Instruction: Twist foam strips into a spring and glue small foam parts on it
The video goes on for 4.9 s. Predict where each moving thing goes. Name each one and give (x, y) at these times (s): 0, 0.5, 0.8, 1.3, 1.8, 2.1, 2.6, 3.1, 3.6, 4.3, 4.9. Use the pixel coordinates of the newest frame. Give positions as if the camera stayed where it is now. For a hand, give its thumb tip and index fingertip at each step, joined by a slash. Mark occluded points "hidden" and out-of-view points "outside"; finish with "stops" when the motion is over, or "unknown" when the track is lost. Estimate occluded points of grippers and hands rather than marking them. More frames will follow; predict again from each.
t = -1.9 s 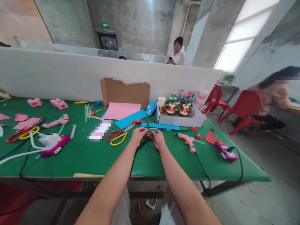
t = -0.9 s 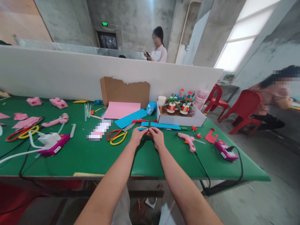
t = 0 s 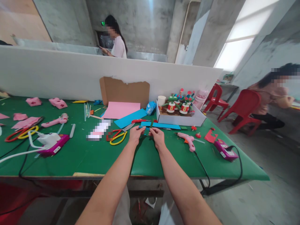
left hand: (147, 126)/(144, 128) (144, 124)/(142, 126) (149, 128)/(148, 128) (149, 127)/(146, 129) (149, 128)/(147, 128) (149, 128)/(147, 129) (150, 128)/(148, 129) (149, 128)/(147, 129) (150, 129)/(148, 130) (151, 130)/(148, 129) (152, 130)/(151, 129)

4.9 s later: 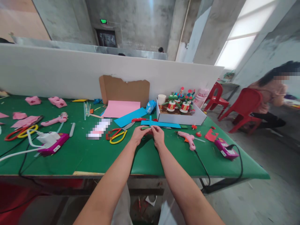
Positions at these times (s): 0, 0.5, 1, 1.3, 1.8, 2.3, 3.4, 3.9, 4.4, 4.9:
left hand: (152, 128)/(151, 128) (150, 128)/(148, 128) (148, 125)/(145, 127) (145, 123)/(144, 126) (150, 127)/(147, 129) (148, 127)/(145, 128) (149, 126)/(145, 128) (148, 125)/(145, 127) (150, 128)/(148, 129) (150, 128)/(148, 129)

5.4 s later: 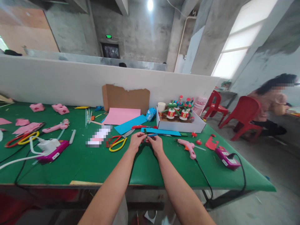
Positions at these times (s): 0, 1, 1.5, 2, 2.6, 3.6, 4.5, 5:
blue and green twisted foam strips: (147, 135) (148, 135) (148, 135) (149, 135) (148, 135) (148, 135) (143, 146) (142, 148)
left hand: (149, 135)/(145, 135) (149, 135)/(147, 136) (150, 135)/(147, 136) (150, 135)/(147, 136) (150, 136)/(149, 136) (149, 135)/(146, 135) (150, 131)/(151, 128) (152, 130)/(151, 131)
right hand: (146, 136)/(147, 135) (147, 135)/(148, 135) (148, 134)/(149, 135) (148, 134)/(149, 135) (148, 135)/(148, 134) (147, 135)/(148, 136) (144, 146)/(142, 146) (144, 147)/(140, 148)

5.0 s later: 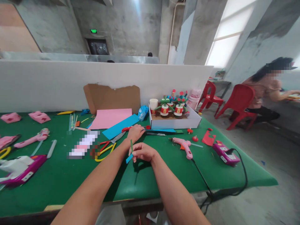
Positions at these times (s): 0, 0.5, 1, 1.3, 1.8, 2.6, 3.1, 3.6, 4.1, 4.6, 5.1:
blue and green twisted foam strips: (132, 154) (140, 150) (129, 154) (131, 155) (134, 142) (131, 148) (130, 151) (130, 155) stops
red foam strips: (127, 129) (127, 129) (134, 127) (132, 128) (134, 128) (132, 125) (128, 132) (130, 133) (130, 134) stops
long narrow blue foam sheet: (158, 130) (171, 130) stops
left hand: (145, 130)/(144, 131) (162, 133)/(160, 130) (130, 126)/(132, 129) (143, 134)/(141, 132) (126, 128)/(128, 128) (126, 128)/(128, 127) (127, 137)/(127, 136) (133, 132)/(132, 132) (147, 129)/(152, 130) (135, 128)/(141, 130) (133, 137)/(130, 136)
right hand: (133, 154)/(130, 154) (140, 150)/(136, 152) (130, 154)/(130, 155) (132, 156)/(130, 156) (133, 142)/(135, 144) (132, 149)/(134, 149) (132, 152)/(133, 153) (132, 155)/(132, 155) stops

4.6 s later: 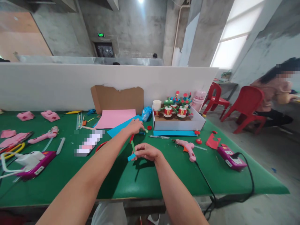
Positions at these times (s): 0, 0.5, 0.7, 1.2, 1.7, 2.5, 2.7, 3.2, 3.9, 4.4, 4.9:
blue and green twisted foam strips: (133, 154) (134, 154) (134, 154) (134, 153) (138, 140) (145, 133) (144, 133) (142, 134) (146, 132) stops
red foam strips: (132, 137) (132, 137) (139, 134) (134, 137) (134, 134) (129, 143) (127, 146) (128, 148) (137, 144) stops
left hand: (138, 129)/(144, 131) (136, 138)/(133, 136) (139, 138)/(139, 139) (134, 135)/(133, 134) (132, 132)/(133, 134) (142, 135)/(141, 136) (143, 136)/(141, 137) (143, 136)/(141, 138) (137, 136)/(137, 137) (141, 139)/(143, 139) (141, 138)/(143, 137)
right hand: (135, 154)/(135, 155) (135, 155)/(136, 155) (136, 154)/(135, 154) (136, 153)/(136, 154) (139, 141)/(140, 142) (146, 134)/(145, 134) (145, 134)/(145, 135) (142, 135)/(143, 136) (145, 133)/(147, 134) stops

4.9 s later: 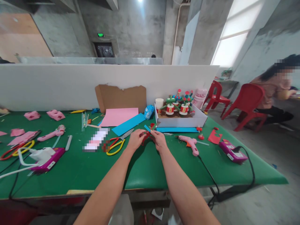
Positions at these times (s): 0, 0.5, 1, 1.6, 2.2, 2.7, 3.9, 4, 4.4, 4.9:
blue and green twisted foam strips: (149, 129) (148, 130) (148, 130) (148, 130) (147, 130) (149, 129) (148, 130) (148, 130) (152, 128) (158, 126)
left hand: (145, 134)/(147, 134) (146, 134)/(148, 136) (140, 132)/(140, 133) (140, 137)/(138, 141) (138, 141)/(140, 144) (144, 178)/(136, 183) (140, 213)/(152, 195) outside (123, 167)/(132, 168) (139, 150)/(148, 141)
right hand: (149, 130)/(150, 131) (148, 131)/(149, 132) (148, 130)/(149, 131) (148, 131)/(149, 131) (146, 132)/(148, 133) (149, 131)/(150, 130) (148, 132)/(148, 132) (148, 132)/(148, 131) (153, 129)/(153, 129) (156, 128)/(155, 127)

